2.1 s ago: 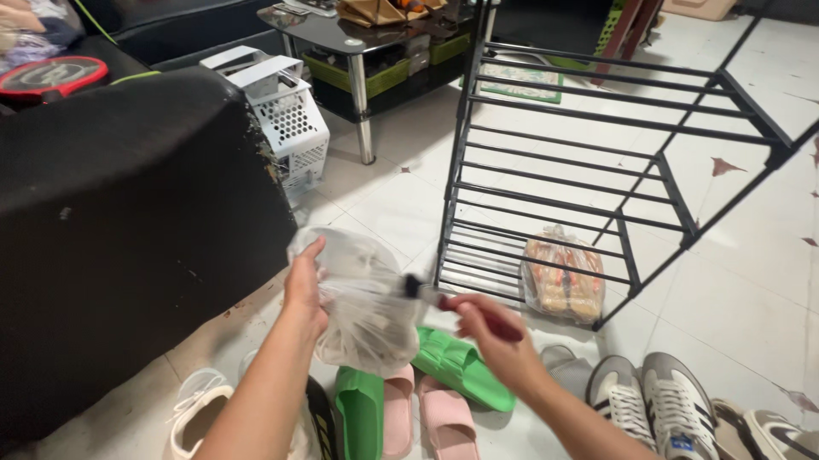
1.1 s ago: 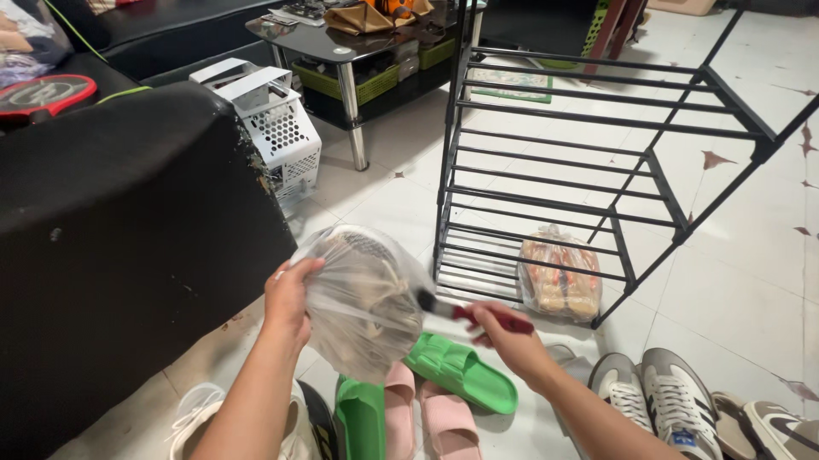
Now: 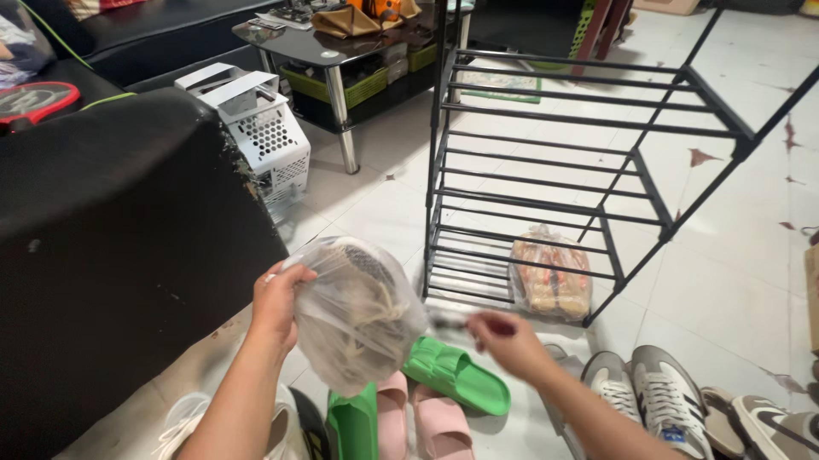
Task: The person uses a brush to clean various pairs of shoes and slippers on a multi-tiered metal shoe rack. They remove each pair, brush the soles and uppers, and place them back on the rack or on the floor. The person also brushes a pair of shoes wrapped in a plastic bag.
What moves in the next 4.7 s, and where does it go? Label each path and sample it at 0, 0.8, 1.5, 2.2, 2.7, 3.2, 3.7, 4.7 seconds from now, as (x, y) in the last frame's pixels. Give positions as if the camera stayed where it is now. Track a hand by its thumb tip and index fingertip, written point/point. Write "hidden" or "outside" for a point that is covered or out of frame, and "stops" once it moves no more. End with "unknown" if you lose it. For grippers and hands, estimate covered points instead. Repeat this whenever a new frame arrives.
red-handled brush: (471, 326) (438, 291) (458, 281) (454, 320) (479, 369) (513, 314) (546, 355) (567, 372)
pale shoes in a translucent plastic bag: (356, 313) (339, 333) (340, 315) (333, 319) (332, 322) (448, 325) (490, 346) (541, 320)
left hand: (308, 272)/(309, 263) (317, 282)/(316, 270) (271, 282)/(271, 285) (265, 284)/(271, 270) (279, 277)/(283, 267) (419, 275)/(410, 280) (461, 284)/(468, 288) (517, 341)/(501, 340)
right hand: (472, 321)/(467, 323) (462, 280)/(442, 286) (478, 285)/(460, 291) (457, 303)/(438, 315) (475, 364)/(475, 368) (488, 340)/(509, 314) (523, 355)/(524, 344) (600, 323)/(566, 327)

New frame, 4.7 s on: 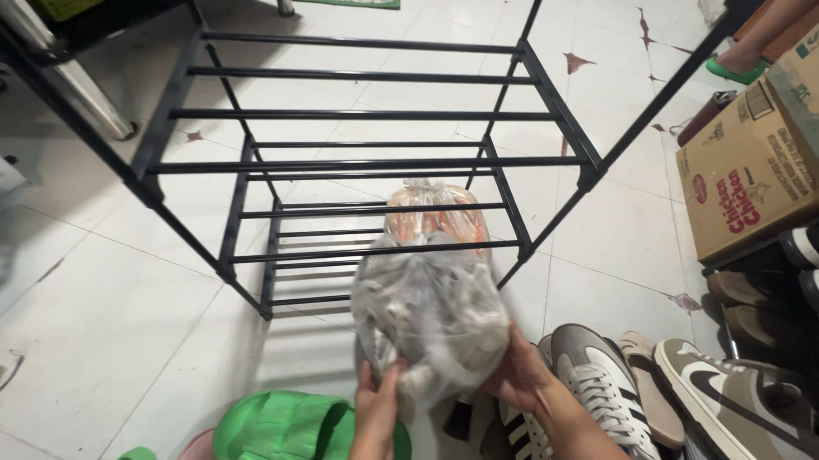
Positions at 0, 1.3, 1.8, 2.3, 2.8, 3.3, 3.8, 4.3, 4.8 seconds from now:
red-handled brush: (471, 390) (485, 334) (437, 322) (438, 319) (435, 315) (439, 328) (421, 320) (395, 282) (415, 322)
pale shoes in a translucent plastic bag: (430, 319) (435, 269) (393, 262) (380, 262) (396, 241) (401, 247) (398, 250) (392, 247) (397, 253)
left hand: (401, 362)/(383, 355) (322, 314)/(323, 307) (266, 330)/(257, 322) (348, 304)/(328, 310) (367, 272)/(342, 271) (379, 271)/(342, 276) (394, 323)/(344, 287) (374, 320)/(351, 315) (375, 405)/(359, 359)
right hand: (504, 311)/(463, 322) (492, 282)/(473, 295) (448, 264)/(427, 279) (445, 253)/(416, 278) (446, 261)/(436, 268) (444, 276)/(452, 295) (410, 326)/(419, 297) (385, 302)/(400, 257) (419, 333)/(416, 316)

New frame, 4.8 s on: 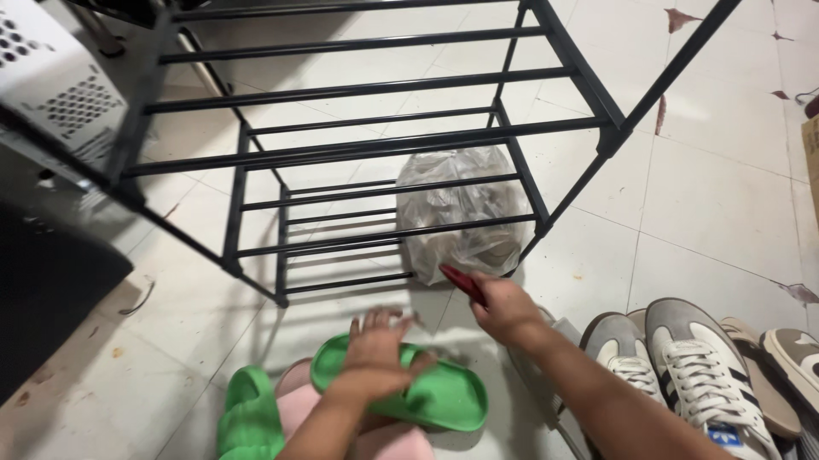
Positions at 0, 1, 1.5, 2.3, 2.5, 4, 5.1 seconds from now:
red-handled brush: (470, 287) (430, 357) (430, 358) outside outside (267, 459) hidden
green slipper: (407, 387) (375, 424) (386, 400) outside outside outside outside
left hand: (427, 362)/(413, 318) (325, 401)/(305, 367) (348, 365)/(326, 355) outside/(24, 415) outside (48, 403)/(45, 354) (162, 436)/(161, 408)
right hand: (473, 298)/(470, 282) (412, 388)/(414, 370) (411, 383)/(419, 358) outside outside outside/(261, 417) unknown

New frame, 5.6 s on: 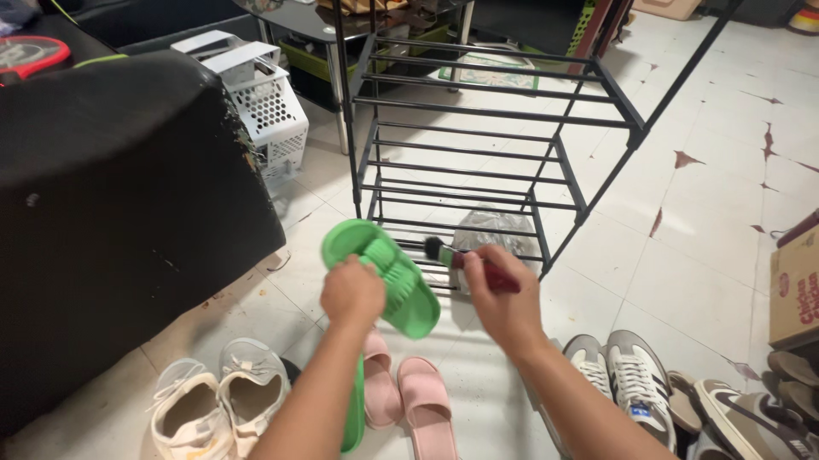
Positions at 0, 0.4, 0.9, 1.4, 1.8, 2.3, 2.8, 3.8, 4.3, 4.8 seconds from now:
red-handled brush: (471, 264) (465, 281) (460, 272) (451, 296) (511, 263) (466, 279) (470, 270) (451, 279) (467, 279) (469, 288)
green slipper: (383, 277) (421, 265) (380, 263) (373, 258) (383, 268) (379, 274) (388, 298) (385, 275) (386, 271) (378, 280)
left hand: (370, 267)/(360, 270) (365, 265)/(373, 275) (336, 269)/(341, 285) (324, 273)/(330, 289) (328, 273)/(333, 295) (341, 256)/(329, 264) (370, 287)/(370, 274) (356, 256)/(345, 262) (364, 250)/(352, 251) (373, 252)/(360, 247)
right hand: (468, 256)/(467, 260) (466, 267)/(450, 273) (459, 273)/(454, 273) (452, 300)/(444, 294) (505, 261)/(499, 253) (463, 278)/(457, 274) (478, 269)/(469, 268) (458, 273)/(450, 267) (475, 273)/(461, 276) (469, 272)/(457, 279)

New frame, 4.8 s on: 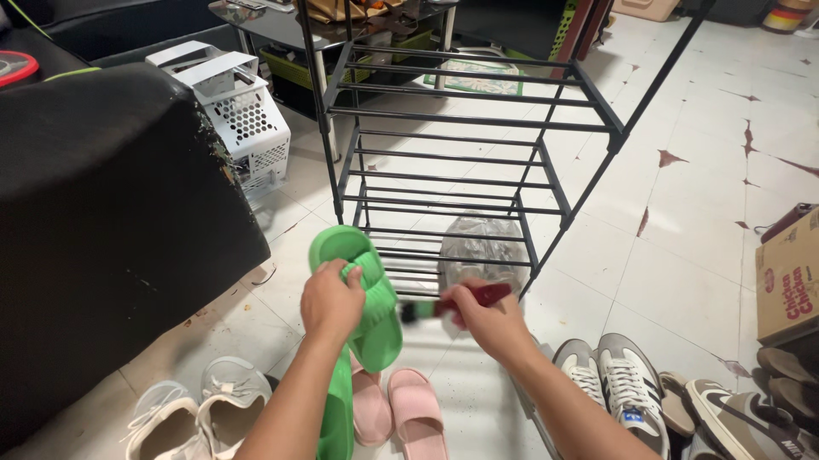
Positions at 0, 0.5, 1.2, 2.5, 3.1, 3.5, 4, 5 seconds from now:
red-handled brush: (454, 303) (465, 298) (438, 299) (493, 320) (458, 351) (432, 327) (443, 349) (459, 339)
green slipper: (361, 296) (341, 254) (356, 257) (358, 249) (384, 299) (396, 289) (432, 329) (434, 275)
left hand: (353, 267)/(341, 262) (316, 245)/(307, 251) (321, 245)/(312, 251) (352, 237)/(342, 238) (361, 252)/(356, 254) (369, 257)/(353, 244) (426, 366)/(412, 360) (411, 299)/(403, 284)
right hand: (454, 286)/(442, 294) (464, 284)/(452, 290) (447, 292)/(439, 291) (484, 309)/(485, 312) (429, 283)/(434, 302) (431, 272)/(431, 278) (448, 310)/(446, 311) (457, 305)/(455, 302)

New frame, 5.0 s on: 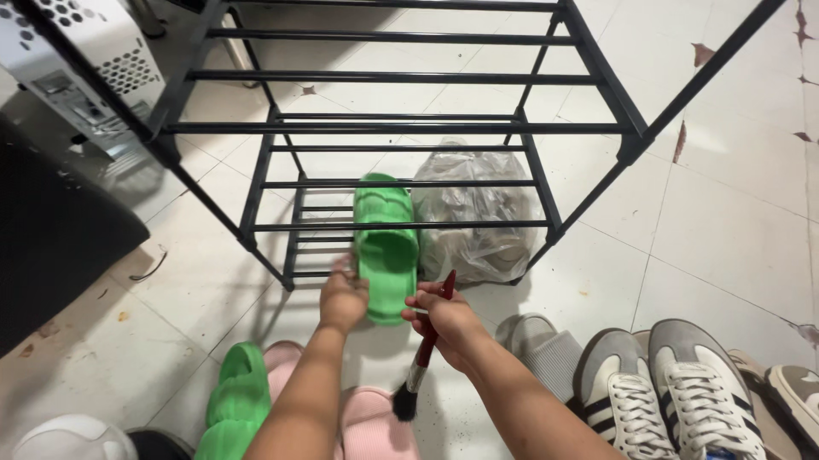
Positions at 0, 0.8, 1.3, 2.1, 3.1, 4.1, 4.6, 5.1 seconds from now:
red-handled brush: (427, 345) (443, 348) (421, 337) outside (356, 439) (284, 455) (338, 448) outside
green slipper: (237, 406) (237, 406) (263, 429) (29, 362) (176, 382) (153, 413) (123, 397) (88, 402)
left hand: (362, 278)/(349, 257) (359, 267)/(368, 235) (265, 397)/(253, 362) outside (195, 304)/(144, 285) (37, 276)/(177, 275) outside/(124, 287) outside/(120, 295)
right hand: (423, 292)/(421, 286) (429, 308)/(431, 297) (415, 276)/(407, 290) unknown

